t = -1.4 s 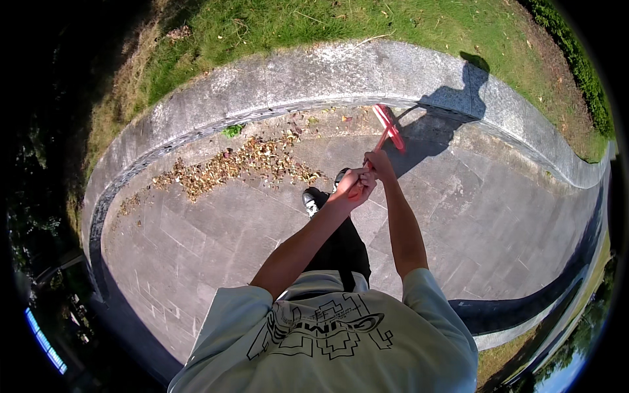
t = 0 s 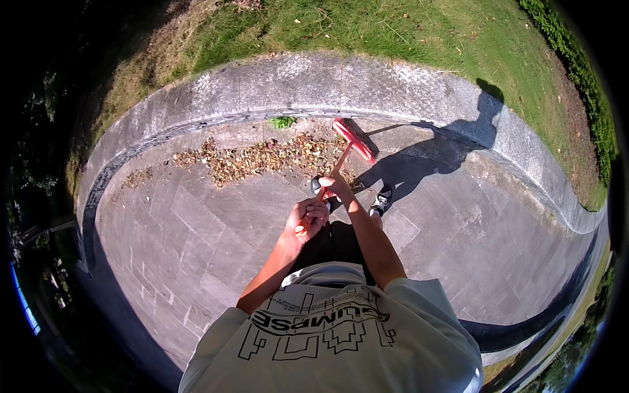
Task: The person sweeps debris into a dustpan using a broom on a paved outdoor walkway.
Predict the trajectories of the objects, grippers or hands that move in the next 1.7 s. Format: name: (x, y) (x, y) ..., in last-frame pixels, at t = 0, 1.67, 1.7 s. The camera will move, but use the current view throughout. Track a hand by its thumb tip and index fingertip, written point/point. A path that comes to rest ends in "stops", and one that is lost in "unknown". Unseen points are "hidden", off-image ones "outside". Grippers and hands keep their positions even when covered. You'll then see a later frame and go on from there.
red broom: (344, 155) (338, 242) (344, 244)
left hand: (316, 199)/(321, 195) (343, 294)/(336, 296) (345, 295)/(337, 297)
right hand: (321, 180)/(324, 186) (329, 245)/(328, 250) (333, 246)/(333, 251)

